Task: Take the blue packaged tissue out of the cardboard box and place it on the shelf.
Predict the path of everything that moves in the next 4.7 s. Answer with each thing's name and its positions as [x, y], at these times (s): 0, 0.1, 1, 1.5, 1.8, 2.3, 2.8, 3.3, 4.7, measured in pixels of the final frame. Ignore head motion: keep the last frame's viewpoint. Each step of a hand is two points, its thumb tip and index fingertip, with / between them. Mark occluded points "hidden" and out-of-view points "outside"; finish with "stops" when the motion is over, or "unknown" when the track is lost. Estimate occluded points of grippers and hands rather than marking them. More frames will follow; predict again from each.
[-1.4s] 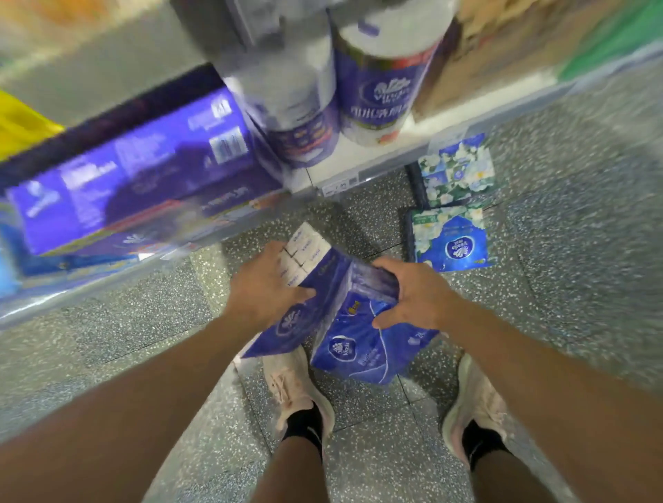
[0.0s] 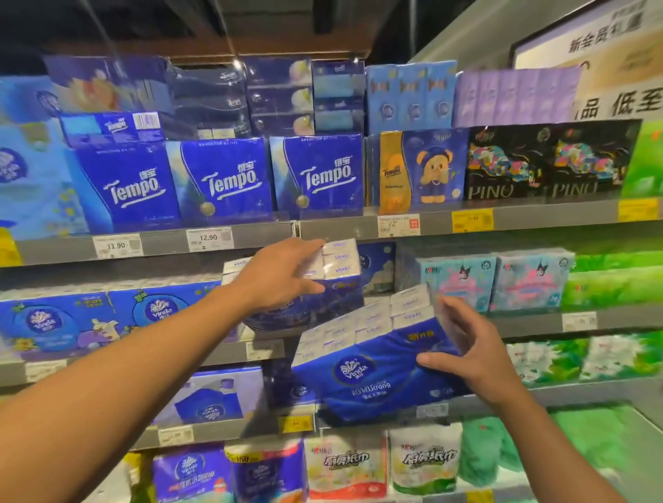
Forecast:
dark blue Vinda tissue multipack: [302, 290] [303, 287] [269, 292] hidden hidden hidden hidden hidden hidden
dark blue Vinda tissue multipack: [378, 356] [376, 349] [350, 297] [307, 293] [300, 294] [295, 297] [283, 299] hidden hidden
left hand: [323, 285]/[321, 237] [324, 289]/[327, 243] [279, 253]/[280, 254] [271, 277]/[263, 254] [279, 278]/[271, 257] [263, 293]/[274, 271] [306, 308]/[307, 285] outside outside
right hand: [419, 367]/[431, 302] [414, 361]/[429, 296] [372, 304]/[396, 264] [324, 290]/[341, 259] [312, 294]/[326, 270] [313, 323]/[336, 274] [322, 336]/[349, 282] outside outside

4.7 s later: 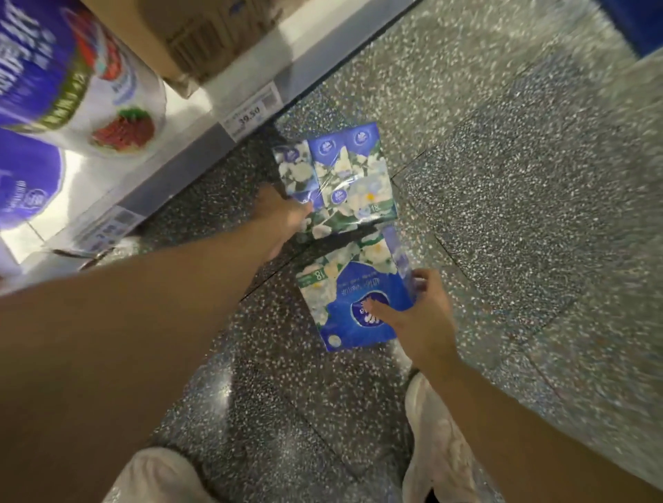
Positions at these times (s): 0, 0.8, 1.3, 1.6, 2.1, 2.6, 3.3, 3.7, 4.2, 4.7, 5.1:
blue floral Vinda tissue pack: [337, 181] [359, 204] hidden hidden hidden hidden hidden hidden hidden hidden hidden
blue floral Vinda tissue pack: [357, 289] [357, 313] hidden hidden hidden hidden hidden hidden hidden hidden hidden
left hand: [310, 203]/[285, 194] [355, 216]/[309, 165] unknown
right hand: [361, 302]/[403, 282] [368, 348]/[405, 303] unknown

